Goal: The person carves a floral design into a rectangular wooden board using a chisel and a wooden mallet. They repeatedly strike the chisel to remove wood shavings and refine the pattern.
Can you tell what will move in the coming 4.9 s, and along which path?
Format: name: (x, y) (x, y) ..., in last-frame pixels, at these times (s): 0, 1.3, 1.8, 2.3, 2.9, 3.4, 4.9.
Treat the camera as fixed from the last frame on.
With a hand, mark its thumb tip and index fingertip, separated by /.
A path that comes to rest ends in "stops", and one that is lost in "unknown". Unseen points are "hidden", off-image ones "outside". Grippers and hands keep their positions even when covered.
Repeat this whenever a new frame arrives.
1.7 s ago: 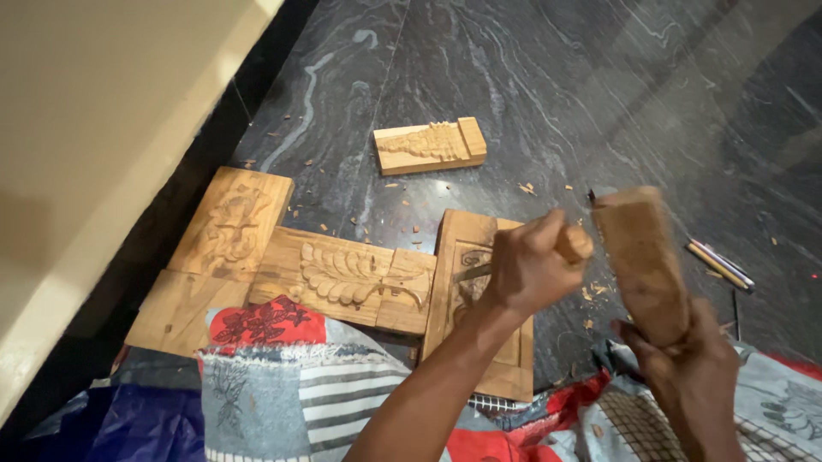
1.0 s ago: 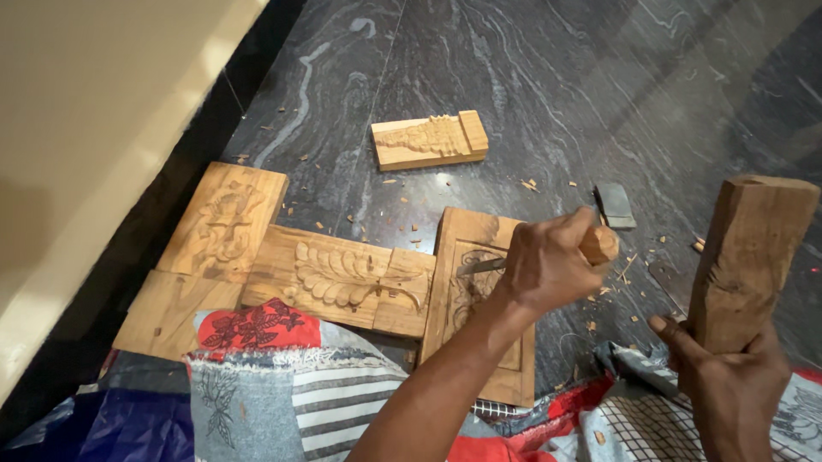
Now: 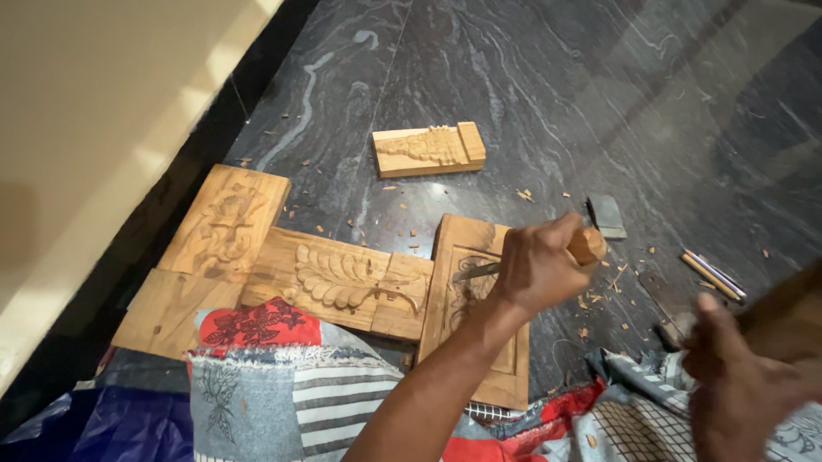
wooden-handled chisel: (584, 246) (580, 235) (575, 238) (588, 240) (565, 174) (581, 258) (585, 232)
wooden block mallet: (786, 321) (749, 266) (640, 235) (718, 246) (732, 245) (752, 250) (768, 252)
left hand: (593, 250)/(579, 244) (588, 235)/(574, 233) (587, 237)/(571, 229) (599, 240)/(581, 235) (579, 191)/(570, 176) (584, 261)/(573, 256) (596, 231)/(576, 227)
right hand: (687, 315)/(716, 321) (657, 320)/(700, 315) (630, 302)/(673, 273) (639, 305)/(688, 293) (651, 306)/(704, 292) (665, 311)/(719, 298) (676, 301)/(717, 298)

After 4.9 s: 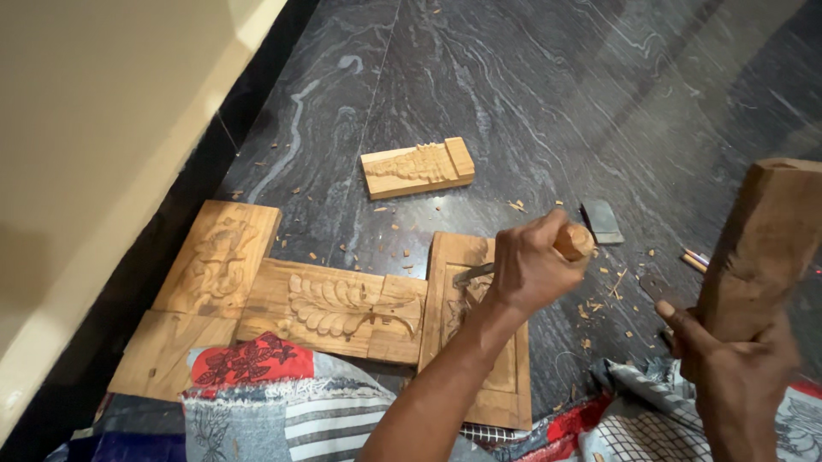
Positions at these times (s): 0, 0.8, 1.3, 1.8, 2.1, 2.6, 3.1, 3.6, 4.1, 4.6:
wooden-handled chisel: (573, 243) (583, 264) (569, 239) (577, 251) (572, 234) (575, 228) (571, 228) (566, 226) (593, 267) (589, 243)
wooden block mallet: (763, 253) (778, 256) (719, 232) (733, 238) (731, 246) (751, 224) (675, 221) (687, 226) (711, 238) (709, 238)
left hand: (584, 241)/(563, 239) (583, 267)/(575, 260) (571, 242)/(563, 235) (583, 253)/(566, 247) (579, 237)/(562, 232) (576, 230)/(566, 224) (571, 233)/(563, 225) (565, 236)/(558, 222) (596, 262)/(583, 265) (595, 234)/(577, 238)
right hand: (673, 309)/(715, 302) (687, 310)/(720, 320) (640, 299)/(681, 289) (646, 303)/(696, 289) (650, 303)/(701, 289) (651, 288)/(685, 272) (627, 281)/(667, 257) (613, 288)/(650, 276) (636, 300)/(676, 289) (634, 302)/(676, 288)

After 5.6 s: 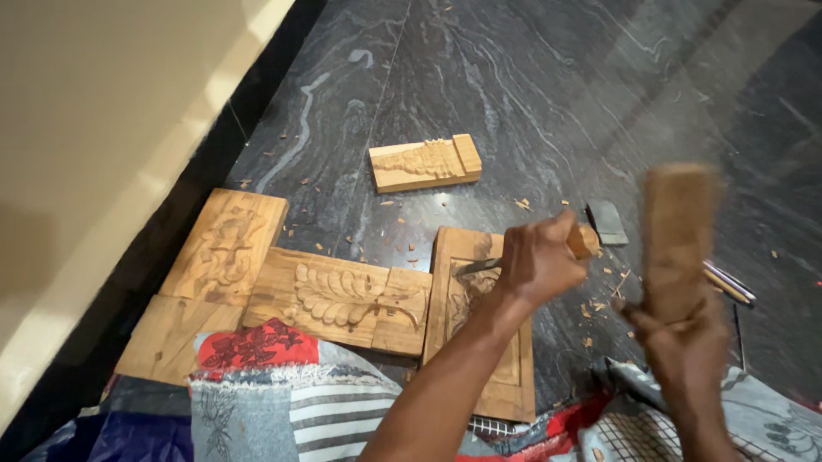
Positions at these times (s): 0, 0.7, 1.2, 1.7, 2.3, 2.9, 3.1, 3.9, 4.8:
wooden-handled chisel: (581, 243) (570, 239) (575, 240) (570, 247) (582, 249) (592, 281) (576, 248) (598, 281) (564, 255)
wooden block mallet: (677, 244) (657, 247) (775, 240) (622, 255) (768, 238) (766, 240) (770, 237) (737, 247) (775, 322)
left hand: (581, 251)/(570, 236) (580, 229)/(566, 235) (578, 245)/(565, 238) (575, 245)/(562, 249) (585, 251)/(574, 247) (591, 275)/(582, 279) (583, 256)/(571, 248) (602, 267)/(587, 283) (576, 258)/(563, 252)
right hand: (620, 306)/(666, 284) (616, 305)/(666, 280) (686, 301)/(709, 312) (611, 319)/(647, 289) (682, 306)/(738, 301) (679, 308)/(737, 299) (687, 306)/(731, 310) (644, 318)/(696, 297) (695, 321)/(711, 332)

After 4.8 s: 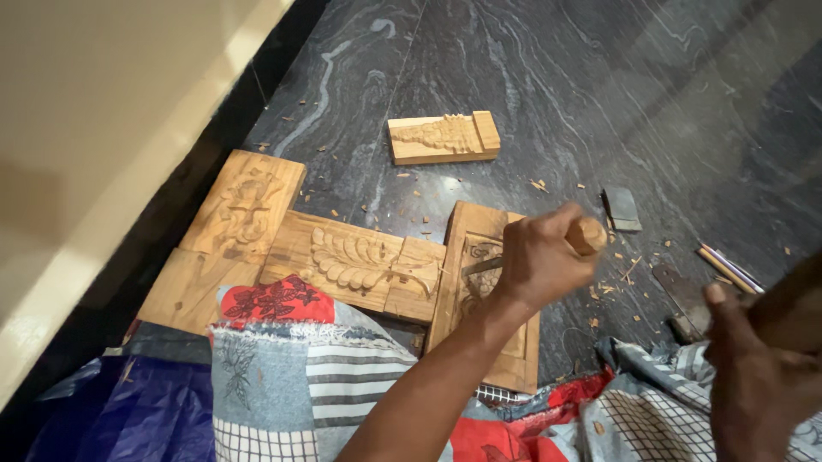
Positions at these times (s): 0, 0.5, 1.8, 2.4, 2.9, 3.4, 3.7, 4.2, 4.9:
wooden-handled chisel: (584, 236) (535, 197) (505, 138) (507, 153) (506, 127) (498, 144) (451, 112) (498, 139) (504, 163)
wooden block mallet: (790, 312) (674, 304) (674, 305) (672, 306) (808, 283) (547, 107) (717, 205) (741, 225) (753, 66)
left hand: (596, 240)/(584, 234) (556, 207)/(548, 199) (544, 154)/(524, 153) (536, 171)/(524, 166) (525, 145)/(518, 146) (520, 163)/(518, 155) (482, 117)/(478, 116) (535, 141)/(518, 153) (528, 170)/(516, 172)
right hand: (709, 308)/(724, 319) (627, 362)/(678, 340) (621, 358)/(648, 352) (621, 359)/(651, 350) (700, 350)/(730, 354) (587, 173)/(612, 134) (625, 270)/(688, 249) (646, 285)/(699, 269) (634, 164)/(701, 127)

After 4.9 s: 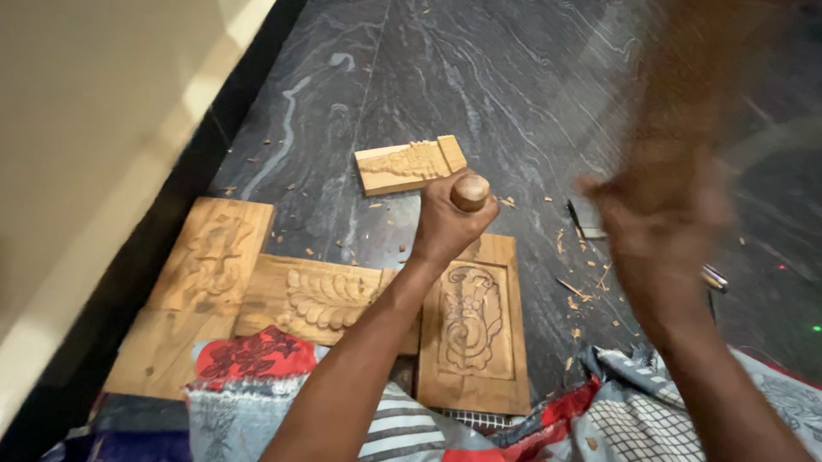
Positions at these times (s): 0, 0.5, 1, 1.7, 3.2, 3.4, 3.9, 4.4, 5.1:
wooden-handled chisel: (469, 194) (441, 168) (458, 182) (474, 206) (488, 214) (472, 196) (469, 202) (465, 200) (460, 193)
wooden block mallet: (687, 96) (685, 231) (728, 220) (725, 140) (723, 241) (736, 242) (745, 244) (797, 219) (733, 184)
left hand: (493, 199)/(482, 202) (470, 165)/(461, 178) (490, 181)/(476, 195) (499, 201)/(488, 208) (516, 218)/(505, 221) (500, 203)/(502, 205) (507, 204)/(490, 216) (500, 205)/(486, 216) (488, 200)/(481, 208)
right hand: (591, 191)/(648, 153) (605, 301)/(659, 272) (624, 304)/(685, 270) (609, 212)/(645, 210) (617, 312)/(668, 300) (625, 313)/(675, 307) (625, 316)/(677, 305) (657, 300)/(704, 297) (636, 290)/(716, 271)

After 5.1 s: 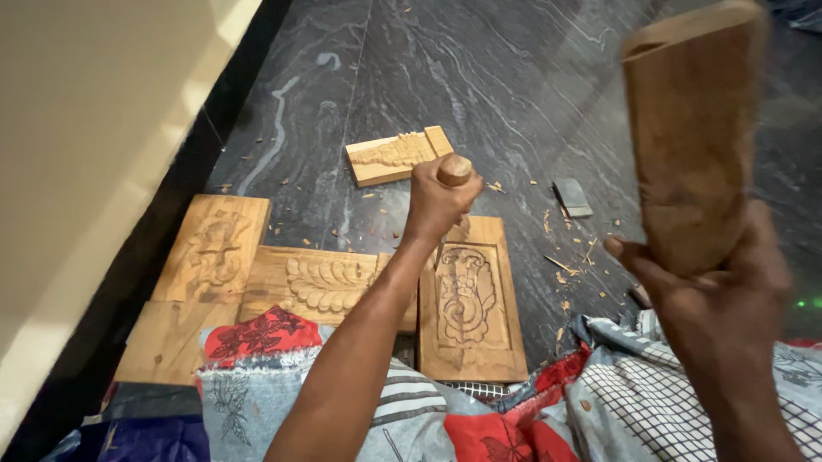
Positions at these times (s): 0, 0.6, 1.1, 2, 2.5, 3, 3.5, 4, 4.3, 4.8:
wooden-handled chisel: (453, 172) (463, 171) (465, 199) (461, 194) (453, 157) (466, 206) (473, 201) (437, 183) (444, 192) (473, 189)
wooden block mallet: (694, 139) (745, 139) (523, 175) (700, 190) (765, 189) (492, 175) (628, 288) (640, 278) (632, 280) (625, 285)
left hand: (480, 177)/(474, 184) (488, 179)/(478, 188) (489, 195)/(482, 199) (486, 198)/(476, 206) (473, 163)/(469, 165) (492, 208)/(483, 209) (508, 205)/(496, 208) (476, 185)/(468, 186) (483, 192)/(469, 203) (498, 209)/(490, 210)
right hand: (615, 242)/(684, 218) (643, 241)/(659, 226) (552, 242)/(581, 207) (628, 288)/(686, 263) (677, 294)/(680, 277) (550, 173)/(565, 162) (593, 349)/(627, 321) (596, 338)/(631, 324) (594, 340)/(625, 321) (590, 344)/(620, 324)

